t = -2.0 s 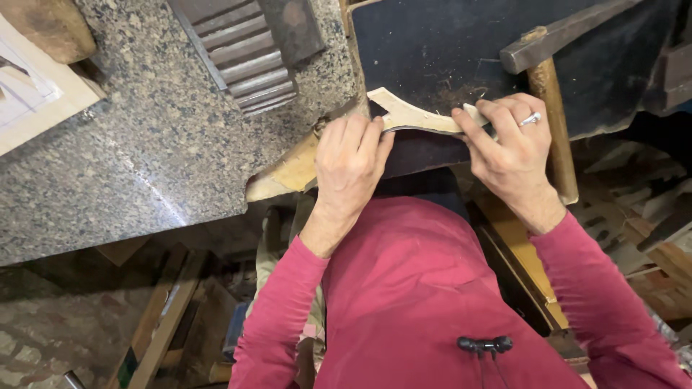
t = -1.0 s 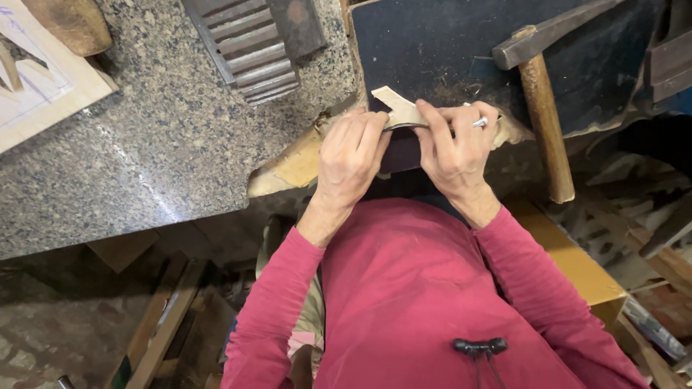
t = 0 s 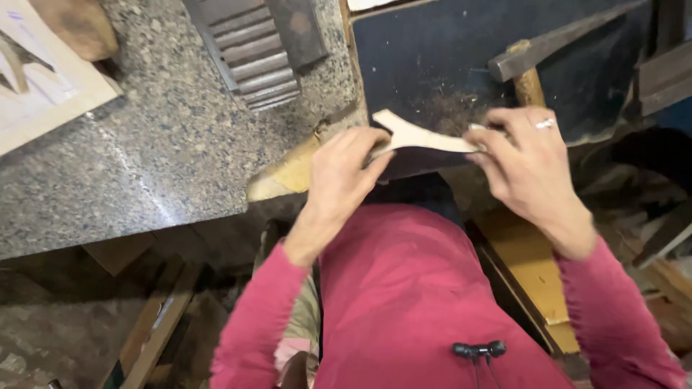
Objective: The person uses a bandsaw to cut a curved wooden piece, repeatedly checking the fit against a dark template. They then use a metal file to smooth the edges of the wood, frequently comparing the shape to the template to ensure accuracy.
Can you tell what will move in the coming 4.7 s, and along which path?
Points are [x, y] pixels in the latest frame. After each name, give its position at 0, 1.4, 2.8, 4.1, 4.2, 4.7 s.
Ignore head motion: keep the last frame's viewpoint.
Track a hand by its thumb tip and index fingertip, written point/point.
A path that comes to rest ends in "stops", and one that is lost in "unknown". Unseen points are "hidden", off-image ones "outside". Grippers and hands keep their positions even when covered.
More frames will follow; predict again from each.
curved forked wooden piece: [435, 140] [477, 91] [584, 62] stops
thin dark bent metal strip: [416, 148] [413, 127] outside outside outside outside
long steel machine lever: hidden hidden [663, 210] [626, 199] [628, 187] [662, 176]
left hand: [389, 151]/[385, 132] [378, 147]/[410, 121] outside outside outside outside
right hand: [472, 144]/[471, 127] [476, 56]/[507, 13] [677, 259]/[682, 264] [637, 245]/[650, 240] [633, 243]/[646, 241] [654, 225]/[675, 222]

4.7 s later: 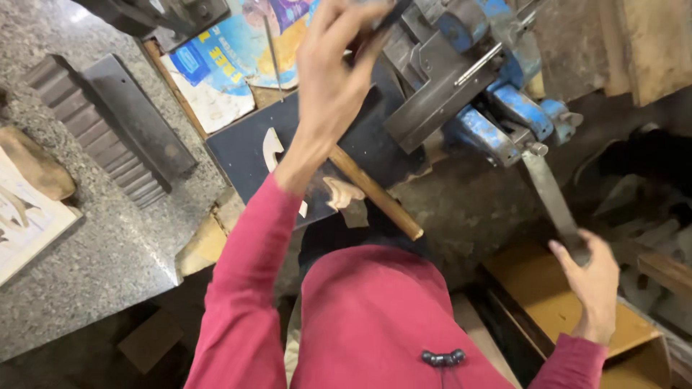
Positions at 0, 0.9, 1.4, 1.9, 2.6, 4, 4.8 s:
curved forked wooden piece: [272, 160] [309, 179] [299, 186] [300, 178] [292, 178] [272, 162] [272, 162]
thin dark bent metal strip: [373, 35] [261, 212] [262, 220] [277, 206] [277, 205] [347, 104] hidden
long steel machine lever: [554, 201] [485, 243] [485, 243] [485, 243] [485, 243] [567, 204] [567, 214]
left hand: [378, 45]/[376, 23] [255, 243]/[252, 222] [262, 240]/[249, 220] [279, 205]/[260, 175] [277, 218]/[273, 199] [336, 117]/[337, 101] [384, 12]/outside
right hand: [562, 247]/[583, 240] [287, 217]/[278, 196] [284, 233]/[269, 203] [298, 222]/[288, 201] [295, 219]/[285, 199] [558, 243]/[579, 243] [593, 263]/[607, 258]

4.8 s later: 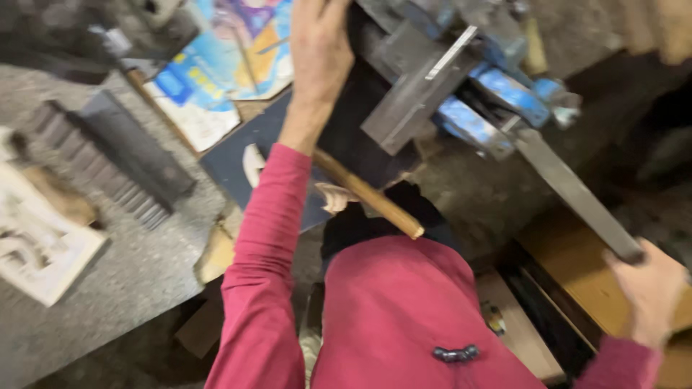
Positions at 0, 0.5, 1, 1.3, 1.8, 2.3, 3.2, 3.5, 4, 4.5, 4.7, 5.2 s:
curved forked wooden piece: [254, 171] [254, 171] [254, 171] [254, 171] [254, 171] [279, 190] [271, 181] [266, 182] [256, 191] [261, 199] [265, 203] [262, 198]
thin dark bent metal strip: hidden hidden hidden [285, 43] [221, 207] [256, 211] [256, 206] [252, 214] [243, 231] [249, 240] stops
long steel machine lever: [578, 197] [580, 187] [577, 186] [556, 176] [576, 198] stops
left hand: [336, 15]/outside [325, 31]/outside [348, 18]/[352, 4] [312, 28]/[306, 26] [224, 233]/[217, 223] [260, 243]/[250, 222] [254, 188]/[223, 160] [244, 201]/[215, 166] [234, 214]/[196, 177] [237, 227]/[203, 187] [240, 230]/[210, 190] [245, 232]/[208, 192]
right hand: [608, 249]/[625, 243] [610, 250]/[629, 247] [604, 252]/[622, 247] [567, 235]/[600, 225] [300, 230]/[299, 216] [288, 226]/[270, 208] [279, 217]/[265, 196] [276, 222]/[258, 199] [265, 241]/[247, 217] [274, 251]/[257, 229] stops

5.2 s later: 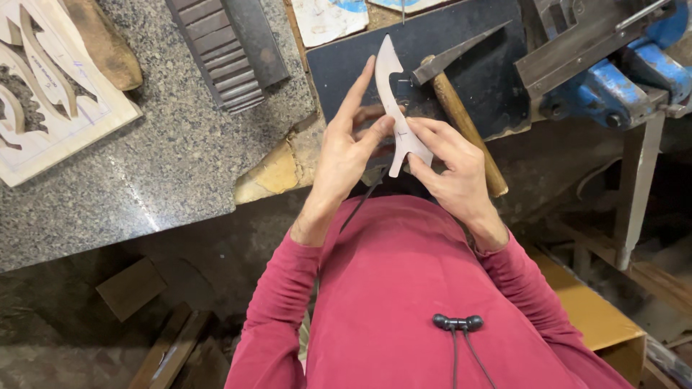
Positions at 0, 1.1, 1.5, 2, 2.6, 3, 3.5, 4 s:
curved forked wooden piece: [389, 104] [388, 102] [393, 104] [367, 106] [383, 134] [378, 134] [382, 138] [381, 142]
thin dark bent metal strip: [394, 138] [392, 136] [392, 139] [346, 122] [364, 137] [352, 135] [359, 137] [370, 138]
left hand: [391, 122]/[366, 63] [396, 142]/[400, 110] [393, 144]/[405, 112] [349, 131]/[352, 106] [343, 138]/[357, 104] [331, 149]/[324, 119] [343, 146]/[336, 129] [355, 148]/[361, 126]
right hand: [412, 158]/[411, 123] [414, 154]/[410, 119] [408, 156]/[409, 121] [399, 146]/[402, 114] [401, 133]/[384, 121] [397, 135]/[389, 124] stops

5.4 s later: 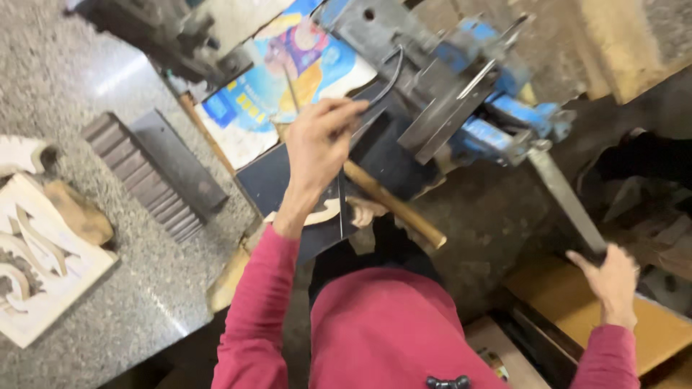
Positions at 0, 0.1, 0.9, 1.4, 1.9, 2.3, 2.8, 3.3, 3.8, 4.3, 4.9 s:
curved forked wooden piece: [317, 218] [317, 218] [317, 218] [317, 218] [317, 218] [317, 218] [310, 205] [309, 210] [321, 212] [322, 210] [316, 211]
thin dark bent metal strip: [362, 111] [376, 72] [407, 35] [397, 36] [365, 65] [307, 228] [288, 221] [287, 223] [300, 223] [296, 224] [295, 225]
long steel machine lever: [569, 203] [563, 203] [577, 216] [565, 208] [552, 205] stops
left hand: [355, 118]/[363, 104] [376, 79]/[385, 62] [398, 45]/[410, 26] [378, 49]/[409, 24] [351, 85]/[372, 56] [298, 235]/[307, 225] [284, 229]/[267, 209] [284, 228]/[273, 215] [294, 227]/[283, 211] [285, 247]/[270, 233] [285, 245]/[270, 232]
right hand: [568, 240]/[600, 235] [572, 250]/[595, 255] [596, 254]/[616, 258] [596, 256]/[614, 260] [570, 252]/[597, 249] [387, 229]/[388, 206] [328, 207]/[322, 184] [325, 208]/[310, 189] [330, 211]/[313, 204] stops

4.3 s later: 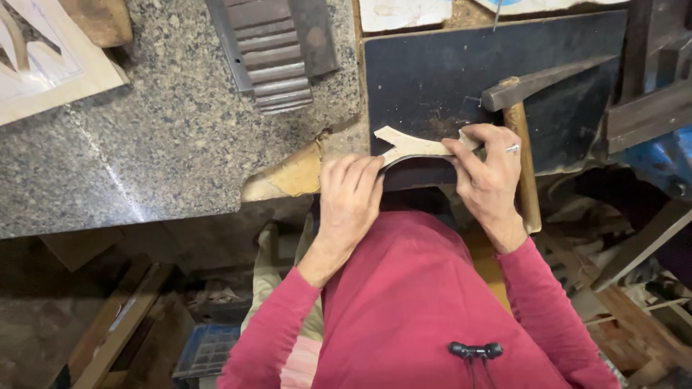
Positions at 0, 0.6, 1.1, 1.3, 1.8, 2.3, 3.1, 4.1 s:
curved forked wooden piece: [430, 148] [428, 148] [425, 148] [424, 148] [448, 136] [477, 149] stops
thin dark bent metal strip: [409, 157] [407, 157] [411, 156] [414, 155] [448, 150] outside outside outside
long steel machine lever: [642, 244] [642, 244] [642, 244] [642, 244] [642, 244] [627, 229] [600, 229] [648, 239]
left hand: [380, 178]/[378, 156] [384, 177]/[382, 156] [386, 174]/[398, 152] [389, 172]/[406, 151] [416, 166]/[434, 150] outside outside [657, 58]/outside
right hand: [454, 158]/[448, 143] [455, 159]/[449, 144] [453, 159]/[448, 142] [453, 159]/[448, 142] [488, 157]/[484, 151] [612, 251]/[630, 261] [602, 275]/[608, 283] [663, 264]/[682, 263]

